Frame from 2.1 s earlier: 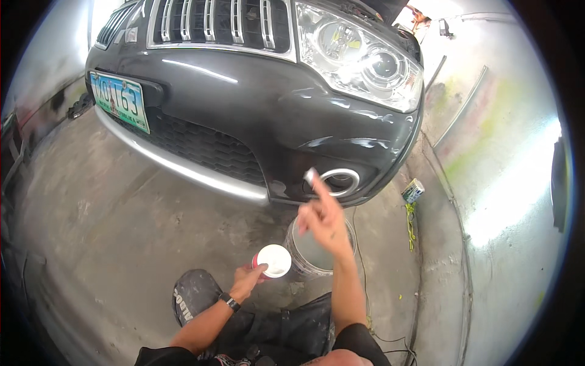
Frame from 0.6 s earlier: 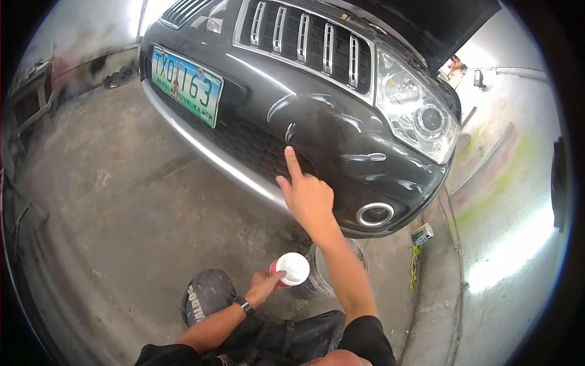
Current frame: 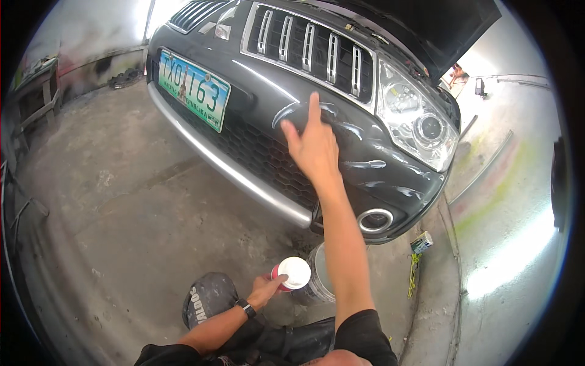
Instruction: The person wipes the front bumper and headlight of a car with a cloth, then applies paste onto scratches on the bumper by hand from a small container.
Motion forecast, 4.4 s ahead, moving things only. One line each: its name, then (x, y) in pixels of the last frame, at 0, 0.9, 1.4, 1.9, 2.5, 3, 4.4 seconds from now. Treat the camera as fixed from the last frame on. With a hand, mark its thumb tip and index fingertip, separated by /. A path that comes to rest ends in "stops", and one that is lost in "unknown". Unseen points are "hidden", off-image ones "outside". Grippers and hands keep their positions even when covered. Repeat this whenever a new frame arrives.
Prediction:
small red tub of white paste: (292, 274) (293, 279) (287, 280) (283, 280) (280, 278) (286, 277) (281, 280)
right hand: (285, 129)/(315, 100) (321, 226)/(345, 201) (296, 240)/(332, 220) (296, 222)/(338, 206) (287, 251)/(310, 229) (283, 292)/(294, 278) (395, 229)/(400, 217)

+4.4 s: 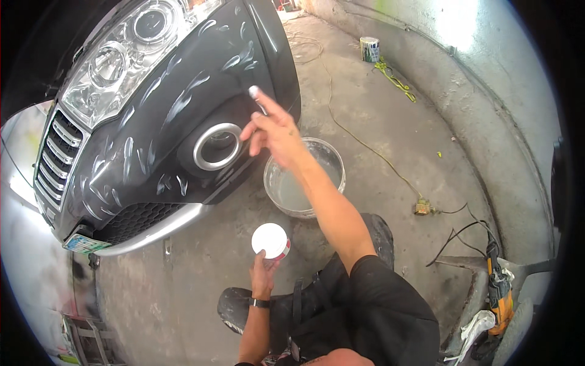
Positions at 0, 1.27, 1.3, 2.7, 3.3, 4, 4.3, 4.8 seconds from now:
left hand: (262, 251)/(267, 250) (265, 249)/(270, 247) (264, 249)/(270, 246) (273, 245)/(279, 244) (270, 245)/(277, 244) (265, 248)/(271, 249) stops
right hand: (259, 114)/(261, 91) (265, 96)/(270, 75) (265, 97)/(270, 75) (289, 261)/(281, 240) (215, 148)/(223, 104) (212, 74)/(211, 52) (254, 18)/(251, 5) (268, 53)/(255, 39)

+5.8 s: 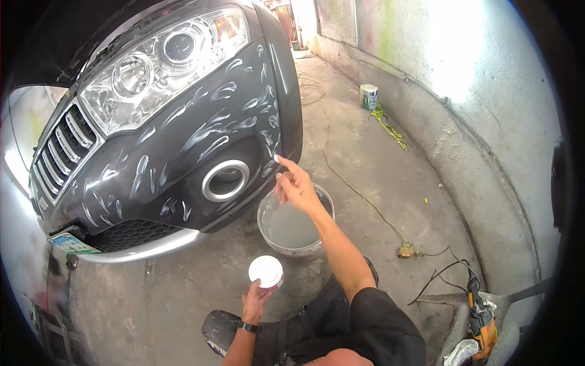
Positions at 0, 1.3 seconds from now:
right hand: (278, 176)/(278, 155) (168, 196)/(174, 144)

